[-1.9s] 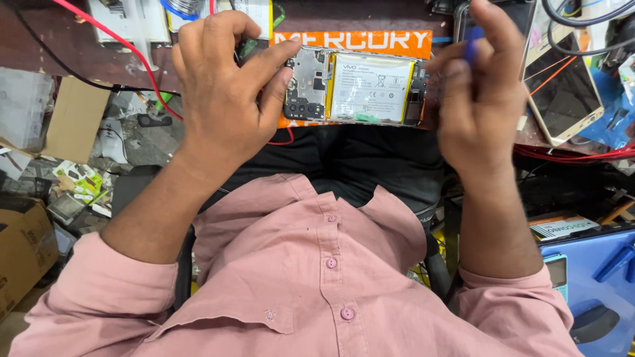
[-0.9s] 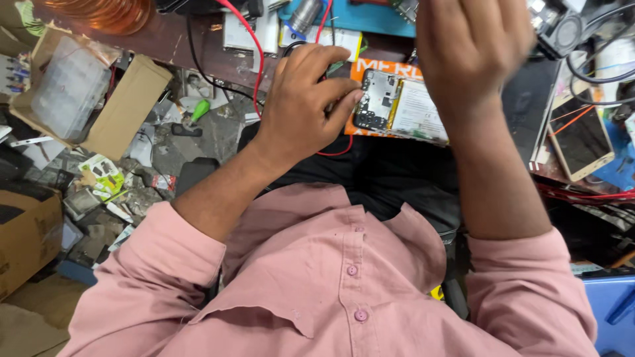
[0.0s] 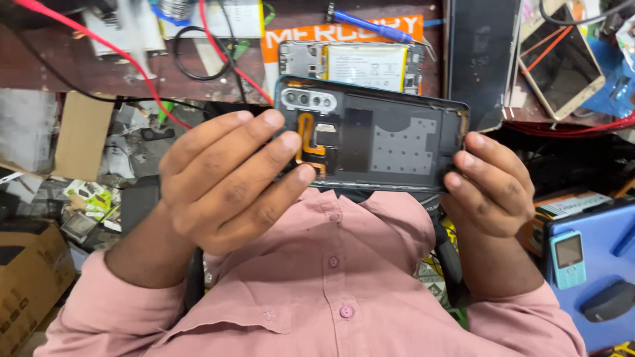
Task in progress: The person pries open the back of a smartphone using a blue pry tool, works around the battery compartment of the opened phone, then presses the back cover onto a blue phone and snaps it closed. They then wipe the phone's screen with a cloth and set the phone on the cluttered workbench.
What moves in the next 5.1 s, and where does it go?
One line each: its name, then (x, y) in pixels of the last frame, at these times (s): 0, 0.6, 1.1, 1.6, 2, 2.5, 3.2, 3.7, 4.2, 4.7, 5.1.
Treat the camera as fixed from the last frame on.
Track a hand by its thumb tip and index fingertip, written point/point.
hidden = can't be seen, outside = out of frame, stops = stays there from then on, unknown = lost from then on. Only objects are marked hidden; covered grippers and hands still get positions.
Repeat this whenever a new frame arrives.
blue phone back cover: (369, 137) (385, 175) (387, 173) (357, 140) (352, 134) (368, 137) (374, 127) (377, 123) (369, 124) (366, 104) (340, 114)
left hand: (297, 169)/(309, 168) (321, 191)/(325, 192) (311, 170)/(321, 156) (298, 106)/(308, 90) (310, 79)/(298, 89) (318, 80)/(298, 94) (323, 71)/(300, 90) (326, 66)/(304, 82) (328, 65)/(304, 80) (361, 103)/(331, 26) (317, 136)/(345, 70)
right hand: (440, 172)/(451, 173) (447, 198)/(453, 182) (421, 163)/(432, 154) (391, 156)/(408, 140) (386, 163)/(409, 129) (401, 172)/(437, 128) (405, 160)/(440, 116) (408, 160)/(444, 114) (402, 162)/(435, 117) (397, 146)/(425, 89) (392, 164)/(421, 114)

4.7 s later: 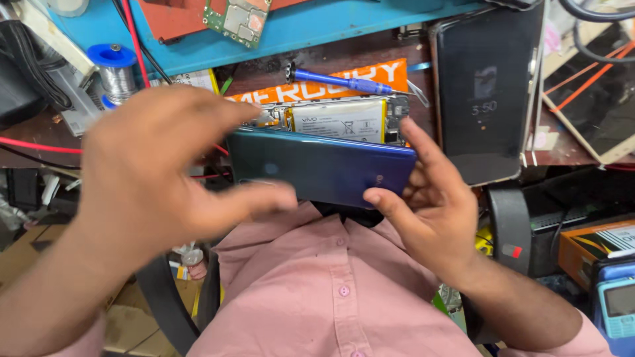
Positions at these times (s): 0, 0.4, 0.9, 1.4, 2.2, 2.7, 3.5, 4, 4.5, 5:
Vivo smartphone body: (325, 117) (325, 117) (325, 117) (325, 117) (310, 161) (315, 159) (311, 143) (312, 156) (317, 137) (376, 102)
blue phone back cover: (319, 169) (289, 183) (288, 156) (285, 168) (310, 164) (310, 163) (304, 146) (303, 156) (308, 140) (377, 101)
orange and white Mercury packet: (319, 106) (319, 106) (319, 106) (319, 106) (319, 106) (319, 106) (319, 106) (319, 106) (319, 106) (309, 128)
left hand: (293, 193)/(250, 106) (272, 201)/(287, 138) (273, 185)/(276, 119) (270, 200)/(282, 129) (298, 193)/(302, 123) (257, 202)/(260, 131) (260, 195)/(256, 155) (244, 166)/(242, 155) (285, 158)/(225, 137) (260, 130)/(160, 86)
right hand: (372, 197)/(408, 125) (359, 228)/(386, 178) (389, 196)/(407, 150) (389, 198)/(392, 181) (371, 199)/(384, 148) (358, 202)/(353, 146) (365, 179)/(354, 139) (380, 152)/(368, 146) (389, 131)/(391, 128) (458, 145)/(469, 133)

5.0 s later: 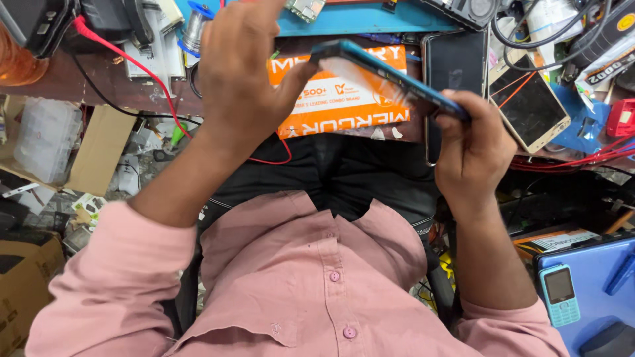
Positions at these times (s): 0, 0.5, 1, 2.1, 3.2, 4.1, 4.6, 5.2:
Vivo smartphone body: (389, 81) (354, 200) (331, 229) (360, 203) (389, 205) (347, 218) (330, 211) (323, 206)
blue phone back cover: (393, 75) (358, 189) (331, 223) (362, 196) (389, 201) (347, 216) (329, 208) (323, 203)
orange and white Mercury packet: (340, 93) (333, 123) stops
left hand: (320, 68)/outside (320, 194)/(324, 170) (315, 229)/(323, 217) (363, 204)/(366, 180) (370, 213)/(371, 192) (339, 217)/(346, 209) (316, 209)/(320, 206) (306, 210)/(308, 191)
right hand: (448, 109)/(456, 98) (401, 212)/(399, 195) (357, 239)/(357, 221) (379, 199)/(384, 189) (436, 214)/(432, 201) (353, 222)/(357, 213) (341, 219)/(340, 205) (340, 210)/(342, 197)

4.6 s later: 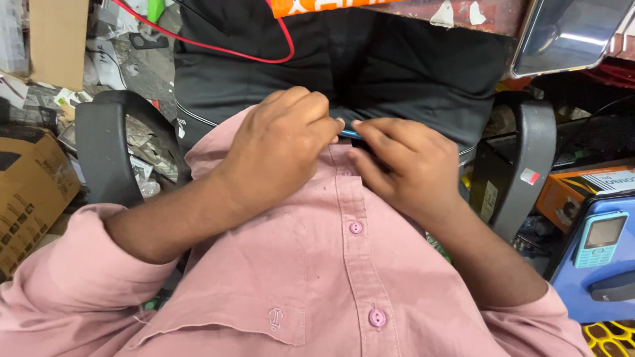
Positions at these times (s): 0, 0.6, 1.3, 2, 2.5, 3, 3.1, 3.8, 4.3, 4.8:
Vivo smartphone body: (346, 137) (338, 131) (334, 148) (320, 130) (345, 125) (357, 131) (358, 135) (396, 142) (418, 122) (414, 144)
blue phone back cover: (346, 133) (338, 127) (334, 145) (320, 127) (345, 121) (357, 125) (359, 129) (397, 134) (421, 114) (415, 140)
left hand: (328, 134)/(333, 130) (315, 136)/(318, 110) (318, 150)/(329, 137) (309, 134)/(313, 126) (332, 135)/(332, 114) (332, 137)/(338, 115) (331, 136)/(340, 115) (364, 145)/(377, 117) (402, 126)/(402, 107) (402, 162)/(422, 127)
right hand: (360, 148)/(362, 130) (361, 136)/(366, 120) (343, 150)/(348, 139) (330, 133)/(331, 124) (358, 128)/(361, 112) (374, 138)/(388, 118) (378, 142)/(395, 125) (424, 148)/(434, 129) (442, 150)/(456, 121) (435, 138)/(454, 128)

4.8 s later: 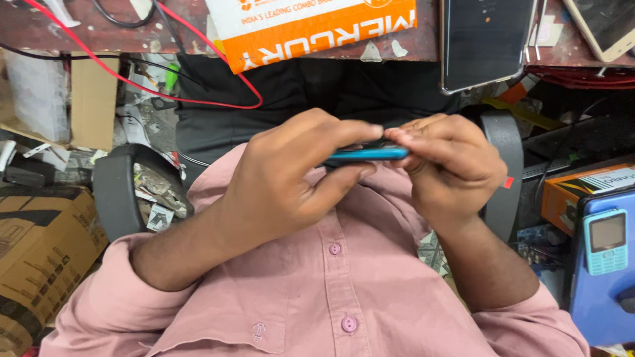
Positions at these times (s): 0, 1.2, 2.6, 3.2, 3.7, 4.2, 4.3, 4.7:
Vivo smartphone body: (365, 156) (359, 170) (344, 167) (357, 175) (372, 181) (368, 186) (370, 188) (348, 174)
blue phone back cover: (365, 152) (359, 168) (344, 165) (357, 174) (372, 178) (368, 178) (370, 180) (348, 168)
left hand: (353, 172)/(360, 138) (347, 179)/(353, 157) (340, 171)/(337, 160) (347, 183)/(354, 161) (360, 184)/(364, 167) (349, 189)/(343, 169) (351, 191)/(345, 176) (318, 175)/(313, 161)
right hand: (389, 149)/(402, 138) (357, 169)/(371, 162) (352, 172)/(352, 161) (367, 181)/(381, 165) (362, 189)/(380, 167) (385, 205)/(400, 171) (386, 208)/(402, 179) (361, 181)/(378, 140)

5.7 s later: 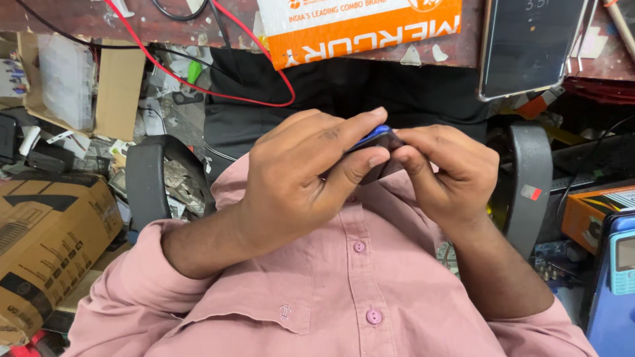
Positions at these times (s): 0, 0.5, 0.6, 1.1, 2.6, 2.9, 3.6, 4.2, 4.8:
Vivo smartphone body: (375, 155) (362, 141) (351, 123) (343, 104) (359, 111) (359, 111) (375, 104) (334, 0) outside
blue phone back cover: (372, 136) (367, 110) (365, 92) (350, 67) (363, 80) (363, 80) (380, 66) hidden hidden
left hand: (379, 160)/(374, 117) (329, 125)/(341, 99) (298, 95)/(300, 65) (232, 52)/(245, 34) (248, 62)/(254, 46) (248, 62)/(257, 42) (264, 60)/(268, 59) (245, 1)/outside outside/(221, 36)
right hand: (392, 148)/(398, 132) (412, 135)/(415, 122) (429, 135)/(432, 105) (440, 188)/(445, 129) (470, 174)/(446, 154) (467, 173)/(450, 152) (467, 119)/(456, 89) (445, 33)/outside (470, 70)/(486, 61)

